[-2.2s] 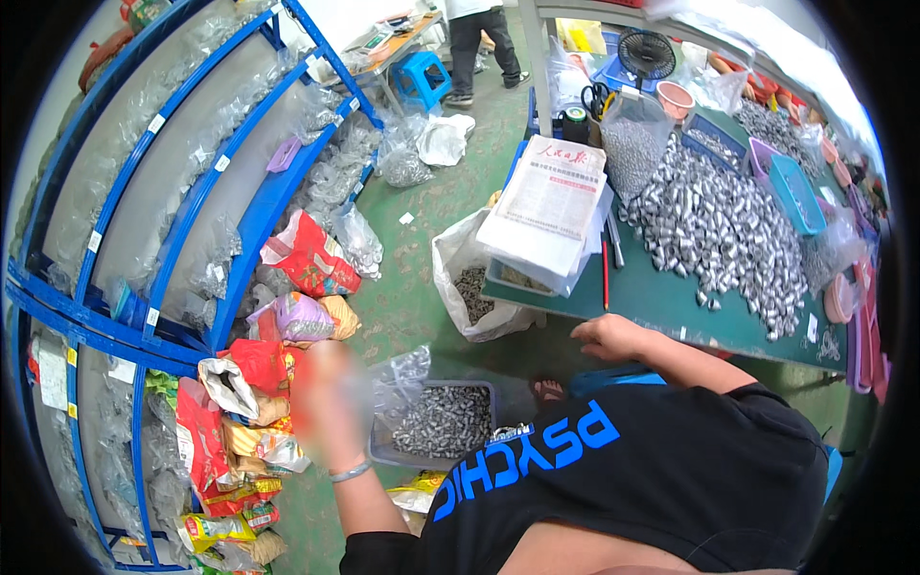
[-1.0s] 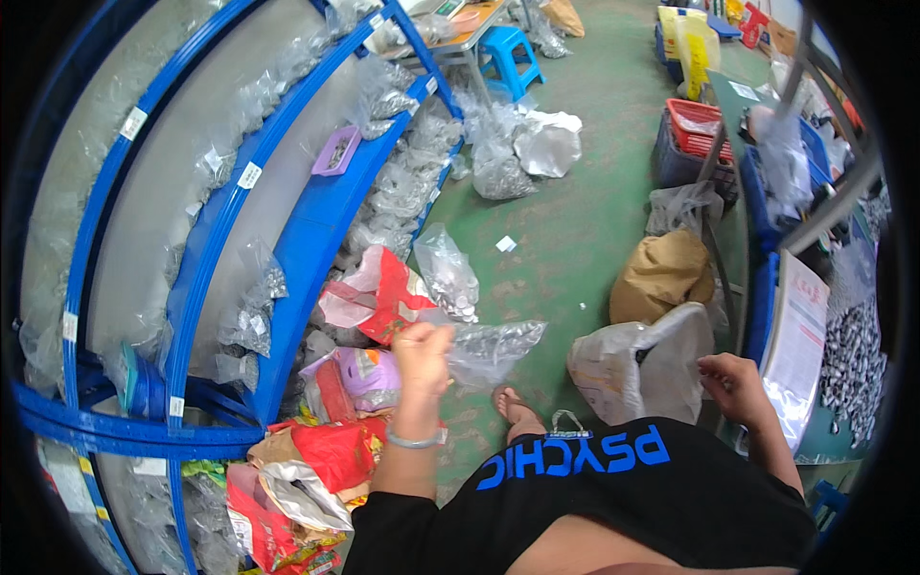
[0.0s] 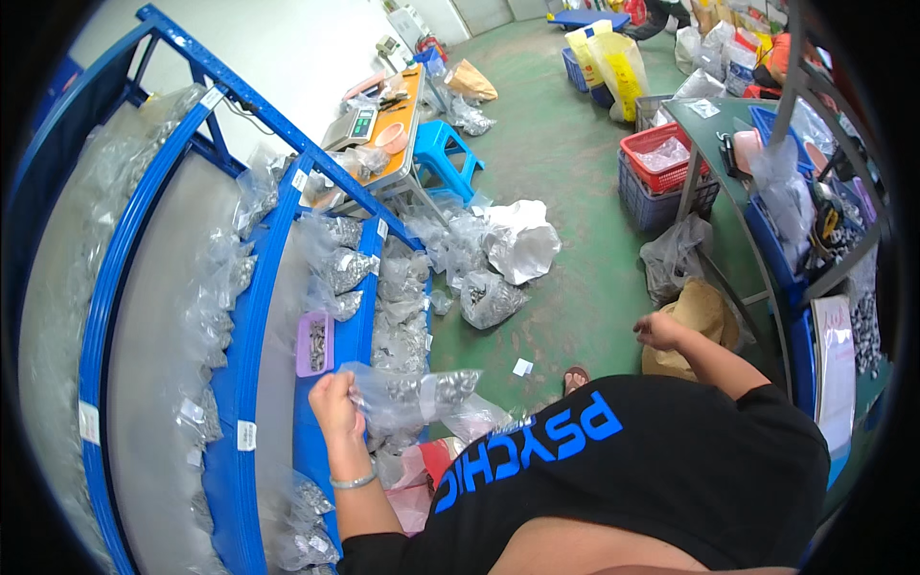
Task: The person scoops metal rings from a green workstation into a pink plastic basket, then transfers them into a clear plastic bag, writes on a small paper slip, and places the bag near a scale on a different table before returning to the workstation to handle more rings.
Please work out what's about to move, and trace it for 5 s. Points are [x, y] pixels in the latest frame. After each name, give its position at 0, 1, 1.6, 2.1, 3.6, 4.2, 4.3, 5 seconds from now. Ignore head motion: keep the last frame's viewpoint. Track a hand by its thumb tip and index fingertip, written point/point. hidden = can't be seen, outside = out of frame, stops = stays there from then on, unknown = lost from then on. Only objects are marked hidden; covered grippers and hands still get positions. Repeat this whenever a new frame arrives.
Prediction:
clear plastic bag of metal rings: [417, 394] [433, 110] [385, 108] [376, 137] hidden hidden hidden hidden
left hand: [346, 374]/[344, 386] [399, 89]/[398, 91] [356, 100]/[356, 101] [348, 128]/[345, 137] [697, 260]/[700, 264] [697, 342]/[697, 341] [695, 348]/[693, 345] [778, 476]/[788, 470]
right hand: [640, 342]/[638, 333] [651, 236]/[652, 237] [596, 132]/[597, 135] [581, 111]/[583, 115] [468, 315]/[468, 322] outside outside outside

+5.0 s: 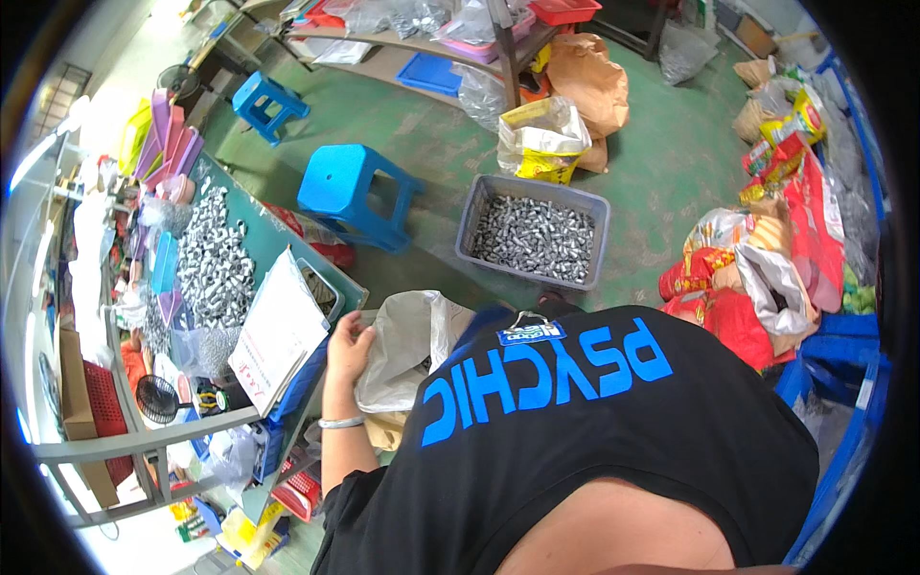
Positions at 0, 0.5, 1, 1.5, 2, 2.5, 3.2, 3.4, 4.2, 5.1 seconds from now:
blue plastic stool: [355, 193] [355, 193] [340, 167] [328, 149] [301, 135] [260, 132] stops
left hand: [371, 329]/[359, 312] [323, 235]/[303, 215] [284, 149]/[276, 143] [290, 122]/[286, 128] [279, 137]/[279, 153] [259, 129]/[258, 143] [239, 122]/[241, 132] [247, 132]/[251, 141] [244, 132]/[249, 135] [189, 144]/[183, 153]
right hand: [662, 314]/[661, 310] [646, 246]/[643, 245] [460, 95]/[461, 96] [368, 58]/[371, 61] [334, 67]/[337, 68] [329, 54]/[333, 56] [270, 70]/[272, 71] [258, 84]/[259, 85] [212, 124]/[214, 126] [221, 126]/[224, 127]

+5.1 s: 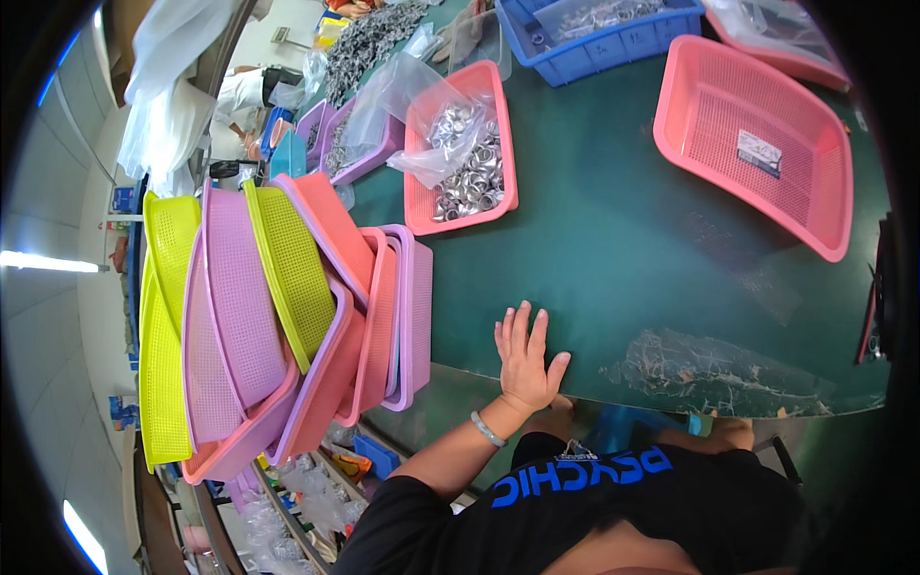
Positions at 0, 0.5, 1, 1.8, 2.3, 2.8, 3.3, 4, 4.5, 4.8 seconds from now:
left hand: [564, 352]/[540, 311] [564, 357]/[540, 314] [562, 352]/[543, 310] [511, 225]/[476, 187] [587, 295]/[575, 243] [591, 307]/[580, 265] [572, 311]/[561, 278] [594, 313]/[582, 273] [640, 296]/[638, 257] [637, 288]/[638, 267]
right hand: [683, 416]/[686, 411] [690, 419]/[693, 414] [671, 357]/[674, 339] [747, 439]/[757, 412] unknown

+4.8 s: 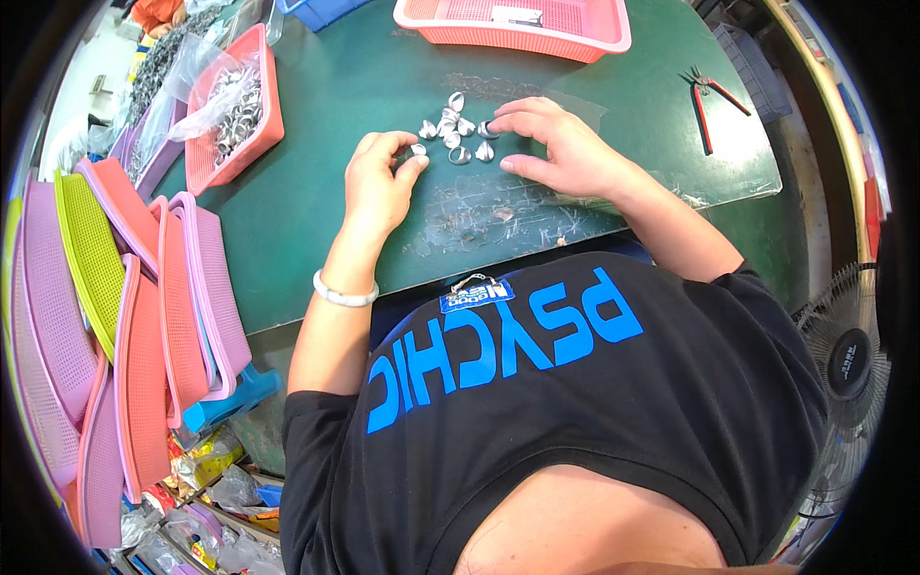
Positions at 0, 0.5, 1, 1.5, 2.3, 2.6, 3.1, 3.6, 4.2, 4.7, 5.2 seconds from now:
silver metal ring: [418, 149] [426, 160] [428, 161] [432, 159] [429, 162] [428, 163] [392, 195] [221, 133] hidden hidden hidden
left hand: [420, 160]/[414, 140] [434, 178]/[421, 143] [420, 174]/[420, 146] [409, 162]/[424, 149] [420, 172]/[407, 131] [417, 174]/[403, 131] [387, 177]/[400, 158] [229, 125]/[220, 112] [445, 163]/[439, 124] [442, 168]/[435, 132] [438, 166]/[435, 131]
right hand: [512, 166]/[498, 129] [448, 165]/[425, 140] [442, 154]/[434, 152] [449, 139]/[435, 145] [450, 164]/[430, 134] [458, 164]/[433, 131] [477, 153]/[463, 135] [459, 142]/[461, 140] [464, 146]/[445, 141] [458, 159]/[440, 129] [459, 158]/[444, 118]

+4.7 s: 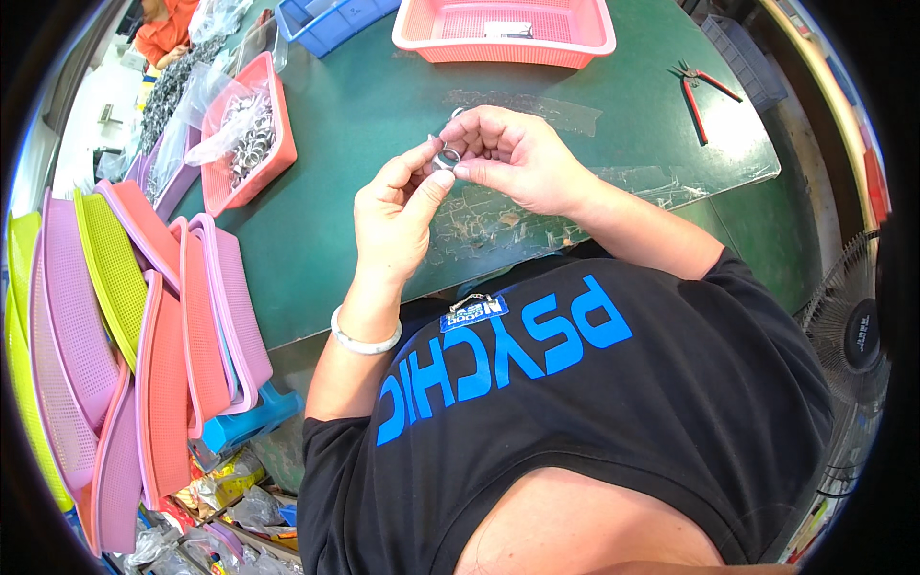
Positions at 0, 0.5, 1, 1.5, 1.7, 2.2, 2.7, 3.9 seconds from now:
silver metal ring: [447, 158] [446, 160] [444, 165] [437, 167] [431, 168] [412, 211] [424, 200] hidden
silver metal ring: hidden hidden hidden hidden hidden [474, 155] [464, 150] [452, 160]
left hand: [447, 179]/[439, 146] [443, 177]/[438, 144] [447, 182]/[411, 132] [432, 183]/[411, 140] [426, 183]/[414, 141] [414, 188]/[420, 167] [458, 179]/[451, 159] [434, 168]/[450, 158]
right hand: [461, 169]/[443, 142] [462, 168]/[445, 132] [463, 170]/[446, 112] [469, 172]/[442, 117] [477, 157]/[455, 118] [491, 161]/[478, 143] [474, 143]/[472, 150] [477, 147]/[469, 156]

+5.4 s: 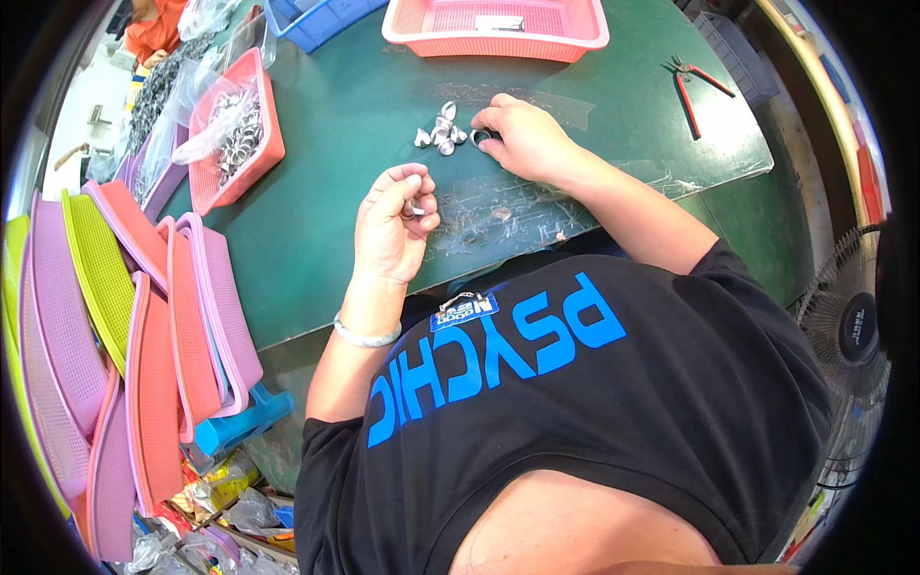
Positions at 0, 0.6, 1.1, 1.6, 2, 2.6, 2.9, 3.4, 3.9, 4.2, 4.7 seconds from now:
silver metal ring: [414, 210] [418, 201] [421, 216] [422, 217] [426, 209] [410, 190] hidden hidden hidden hidden hidden
silver metal ring: [480, 138] [458, 159] [439, 159] [440, 160] [439, 157] [437, 161] [343, 139] [235, 137] hidden hidden hidden
left hand: [413, 177]/[420, 168] [463, 182]/[449, 165] [414, 161]/[435, 163] [418, 164]/[437, 153] [429, 172]/[429, 144] [434, 179]/[431, 144] [330, 144]/[330, 131] [237, 135]/[227, 130] [247, 145]/[240, 137] [292, 132]/[288, 121] [429, 144]/[443, 137]
right hand: [489, 140]/[481, 124] [461, 156]/[453, 148] [465, 143]/[442, 128] [458, 153]/[438, 124] [461, 165]/[439, 102] [459, 165]/[443, 96] [479, 141]/[462, 114] [452, 147]/[448, 138] [466, 122]/[468, 124] [470, 120]/[462, 122] [466, 126]/[463, 134]

